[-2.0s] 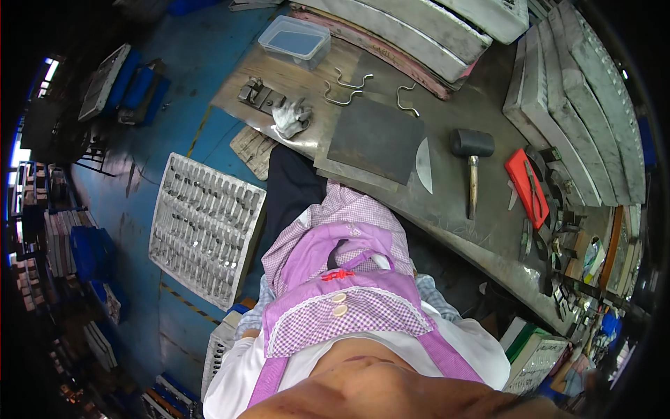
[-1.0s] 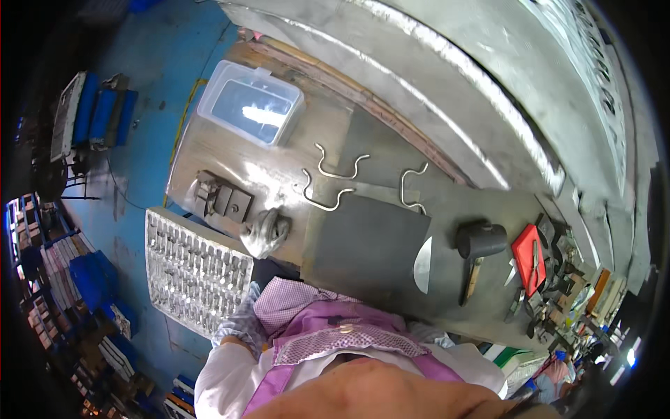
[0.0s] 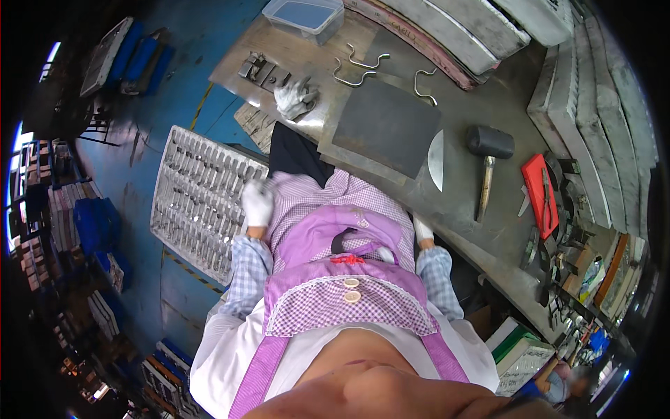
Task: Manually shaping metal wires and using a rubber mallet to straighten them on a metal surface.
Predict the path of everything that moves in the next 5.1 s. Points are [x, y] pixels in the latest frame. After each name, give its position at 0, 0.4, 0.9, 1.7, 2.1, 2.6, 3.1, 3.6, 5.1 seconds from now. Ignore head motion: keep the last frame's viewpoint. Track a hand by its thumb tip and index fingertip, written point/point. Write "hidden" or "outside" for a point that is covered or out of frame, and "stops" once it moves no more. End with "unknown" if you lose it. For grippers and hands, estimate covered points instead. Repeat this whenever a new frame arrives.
bent metal wire handle: [352, 83] [352, 83] [352, 83] [356, 76] [373, 126] [383, 135] [360, 167] [348, 161] [358, 105]
dark gray square sheet: [388, 127] [388, 127] [388, 127] [388, 127] [388, 127] [388, 127] [380, 139] [389, 158] [370, 123]
curved flat metal blade: [437, 160] [437, 160] [435, 153] [433, 155] [431, 170] hidden hidden hidden [454, 168]
left hand: [271, 188]/[261, 178] [244, 173]/[245, 172] [266, 142]/[266, 134] [352, 88]/[345, 90] [376, 118]/[378, 111] [387, 130]/[380, 109] [359, 160]/[355, 165] [349, 142]/[354, 158] [346, 98]/[341, 95]
right hand: [411, 213]/[414, 209] [407, 199]/[411, 195] [429, 171]/[444, 155] [431, 166]/[447, 147] [435, 160]/[438, 153] [413, 115]/[424, 99] [395, 120]/[404, 92] [420, 152]/[418, 135] [391, 119]/[398, 107]

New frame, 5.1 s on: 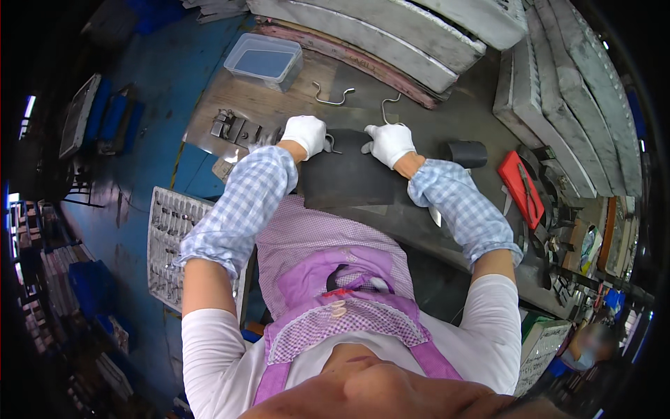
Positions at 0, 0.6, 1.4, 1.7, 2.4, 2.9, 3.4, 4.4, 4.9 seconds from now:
bent metal wire handle: [332, 144] [326, 162] [310, 181] [281, 205] [302, 192] [322, 197] [277, 209] [369, 188] [356, 218]
dark gray square sheet: [348, 168] [343, 178] [346, 169] [362, 156] stops
curved flat metal blade: [435, 215] [435, 215] [435, 215] [422, 200] [405, 182] [403, 163] [403, 163] [400, 157] [365, 187]
black rubber mallet: [466, 159] [466, 159] [466, 159] [466, 159] [466, 159] [466, 159] [465, 164] [477, 179] [477, 179]
left hand: [319, 138]/[313, 137] [316, 160]/[326, 144] [307, 172]/[301, 168] [285, 199]/[286, 200] [308, 185]/[296, 195] [317, 185]/[314, 199] [279, 199]/[280, 204] [363, 167]/[375, 181] [349, 186]/[356, 185]
right hand: [366, 152]/[370, 138] [360, 173]/[367, 145] [352, 165]/[365, 138] [409, 185]/[429, 165] [398, 191]/[410, 174] [346, 200]/[351, 169] [464, 186]/[473, 181] [402, 165]/[414, 149] [362, 198]/[370, 165]

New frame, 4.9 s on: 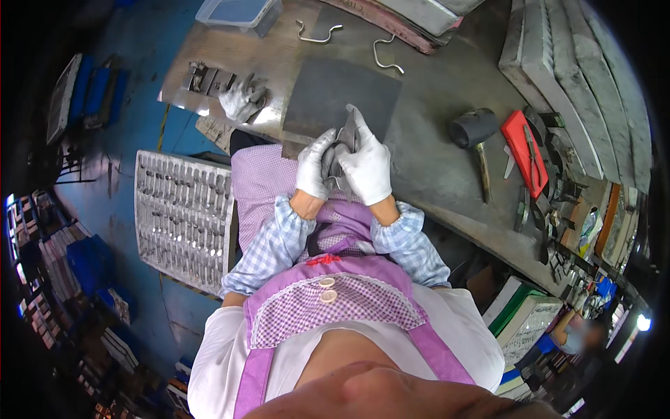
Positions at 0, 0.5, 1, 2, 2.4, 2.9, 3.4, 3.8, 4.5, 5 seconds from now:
bent metal wire handle: [334, 168] [329, 118] [329, 109] stops
bent metal wire handle: [316, 40] [316, 40] [295, 31] [347, 143] [335, 165] [319, 114] [304, 103] stops
bent metal wire handle: [377, 53] [377, 53] [377, 53] [377, 53] [377, 53] [377, 53] [366, 43] [304, 76] [349, 126] [336, 160]
curved flat metal blade: [349, 134] [386, 133] [386, 133] [387, 127] [350, 132] [388, 136] [388, 136] [388, 136] [390, 121] [354, 127]
black rubber mallet: [477, 139] [477, 139] [476, 137] [457, 126] [457, 126] [457, 126] [456, 125] [440, 33] [447, 120] [447, 120]
left hand: [330, 132]/[338, 131] [333, 90]/[318, 88] [294, 43]/[279, 43] [341, 114]/[361, 128] [328, 132]/[336, 131] [332, 80]/[321, 76] [350, 51]/[348, 44] [311, 71]/[300, 78] [337, 101]/[359, 119] [334, 130]/[340, 129]
right hand: [344, 146]/[354, 109] [444, 139]/[456, 123] [467, 145]/[482, 140] [372, 139]/[395, 115] [343, 144]/[359, 108] [436, 137]/[450, 120] [450, 144]/[474, 134] [433, 59]/[416, 65] [386, 136]/[405, 115] [346, 141]/[364, 105]

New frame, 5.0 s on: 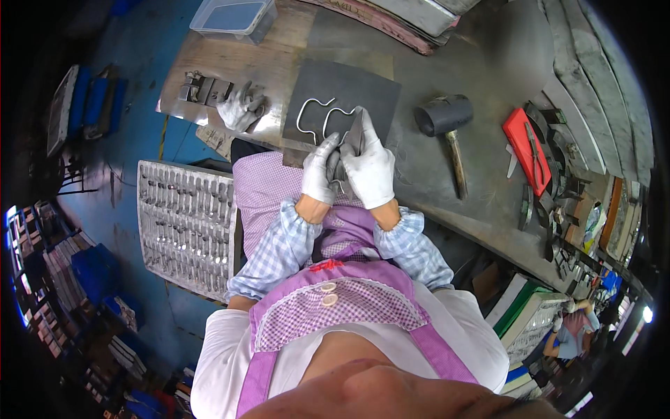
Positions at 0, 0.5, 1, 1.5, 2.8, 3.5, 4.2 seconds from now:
bent metal wire handle: [329, 118] [329, 118] [321, 128] [275, 167] hidden hidden hidden
bent metal wire handle: [301, 115] [301, 115] [328, 112] [291, 154] hidden hidden hidden
bent metal wire handle: [338, 168] [301, 124] [325, 109] [295, 151] hidden hidden hidden
curved flat metal blade: [355, 134] [377, 140] [381, 137] hidden hidden hidden hidden
left hand: [334, 138]/[341, 136] [306, 122]/[308, 110] [322, 113]/[326, 100] [287, 161]/[282, 151] [151, 230]/[149, 233] [176, 270]/[169, 271] [235, 275]/[225, 278]
right hand: [347, 148]/[364, 112] [382, 143]/[398, 118] [404, 146]/[402, 136] [271, 78]/[268, 66] [224, 96]/[219, 92] stops

